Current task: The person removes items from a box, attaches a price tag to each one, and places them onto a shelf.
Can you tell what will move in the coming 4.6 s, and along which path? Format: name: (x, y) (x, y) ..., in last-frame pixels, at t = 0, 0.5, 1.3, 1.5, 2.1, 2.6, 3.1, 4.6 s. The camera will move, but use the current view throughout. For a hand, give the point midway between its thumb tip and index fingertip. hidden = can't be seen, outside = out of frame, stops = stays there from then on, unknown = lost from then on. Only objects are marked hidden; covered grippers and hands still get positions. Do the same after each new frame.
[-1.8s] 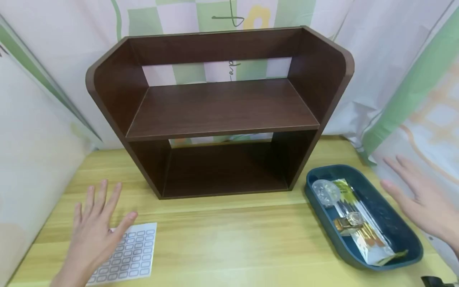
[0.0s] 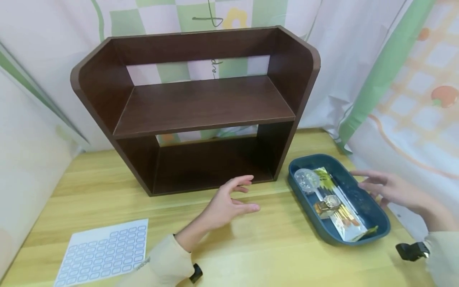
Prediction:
left hand: (267, 191) (293, 195) (326, 197) (331, 198) (338, 197) (343, 202) (343, 203) (349, 195)

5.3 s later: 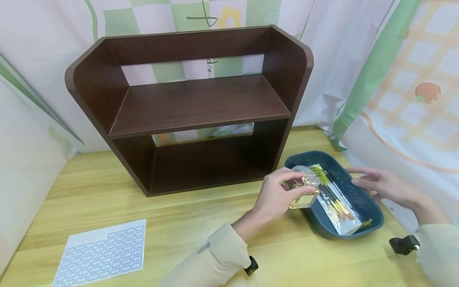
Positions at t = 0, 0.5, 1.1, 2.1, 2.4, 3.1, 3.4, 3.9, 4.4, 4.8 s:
glass perfume bottle: (302, 193) (284, 194) (252, 203) (214, 221) (208, 224) stops
left hand: (322, 184) (301, 186) (269, 195) (226, 214) (219, 217) (217, 218) (215, 218) (183, 222) (123, 235) (103, 254)
right hand: (359, 175) (359, 175) (359, 176) (358, 176) (360, 174) (360, 174) (359, 172) (335, 160) (286, 165) (255, 175)

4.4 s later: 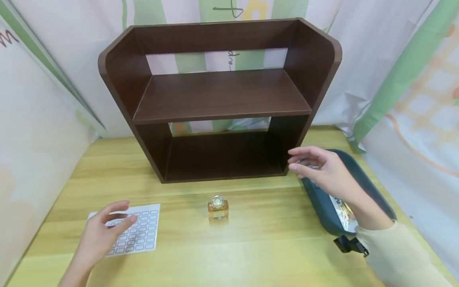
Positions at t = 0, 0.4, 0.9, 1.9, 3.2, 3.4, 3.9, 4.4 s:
white sheet of label stickers: (120, 231) (120, 231) (122, 231) (134, 230) (147, 207) (145, 206) (142, 196) (149, 206)
left hand: (143, 209) (125, 224) (128, 228) (128, 215) (158, 186) (169, 193) (167, 194) (170, 189)
right hand: (300, 161) (267, 167) (232, 167) (204, 175) (178, 179) (176, 176) (174, 180) (175, 180)

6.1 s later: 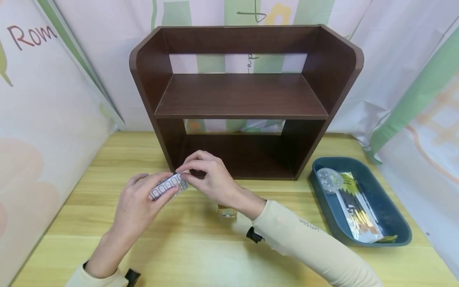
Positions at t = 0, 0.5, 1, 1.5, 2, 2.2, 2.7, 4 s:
white sheet of label stickers: (167, 187) (169, 188) (168, 188) (168, 187) (169, 188) (168, 189) (163, 193) (120, 212)
small price tag sticker: (179, 178) (180, 177) (178, 176) (181, 175) (184, 176) (185, 179) (191, 182) (233, 208)
left hand: (184, 183) (183, 185) (182, 184) (183, 183) (183, 184) (182, 184) (173, 184) (139, 204)
right hand: (190, 175) (190, 174) (189, 175) (191, 174) (193, 177) (196, 180) (205, 183) (245, 210)

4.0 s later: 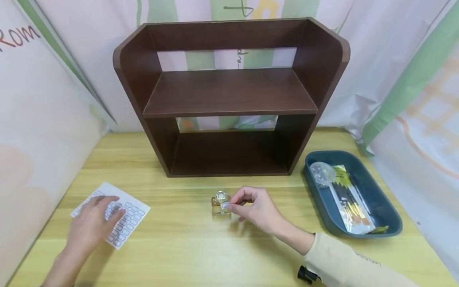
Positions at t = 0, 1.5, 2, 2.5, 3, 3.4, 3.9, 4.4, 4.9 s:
left hand: (131, 205) (225, 203) (227, 203) stops
right hand: (238, 207) (239, 211) (239, 210) (240, 210) (242, 211) (256, 199) (305, 147) (365, 75) (363, 40)

